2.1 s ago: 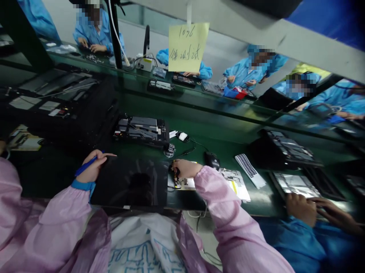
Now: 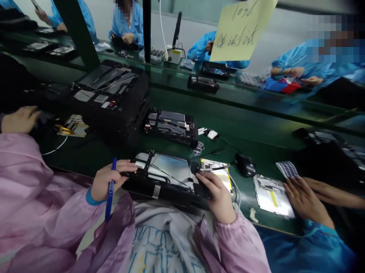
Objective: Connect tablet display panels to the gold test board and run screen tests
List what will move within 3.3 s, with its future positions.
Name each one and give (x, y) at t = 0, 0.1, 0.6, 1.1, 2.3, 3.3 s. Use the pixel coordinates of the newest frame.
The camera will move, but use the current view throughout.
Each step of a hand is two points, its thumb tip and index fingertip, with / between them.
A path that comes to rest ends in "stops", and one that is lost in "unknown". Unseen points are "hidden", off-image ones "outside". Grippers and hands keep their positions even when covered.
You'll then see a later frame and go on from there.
blue pen: (111, 190) (115, 193) (119, 198) hidden (165, 176) (118, 163)
left hand: (131, 177)/(119, 186) (132, 182)/(122, 190) (128, 188)/(123, 196) unknown
right hand: (207, 186)/(195, 175) (206, 189)/(193, 177) (185, 185)/(185, 178) (171, 194)/(171, 178) (192, 178)/(189, 178) (189, 180)/(198, 162)

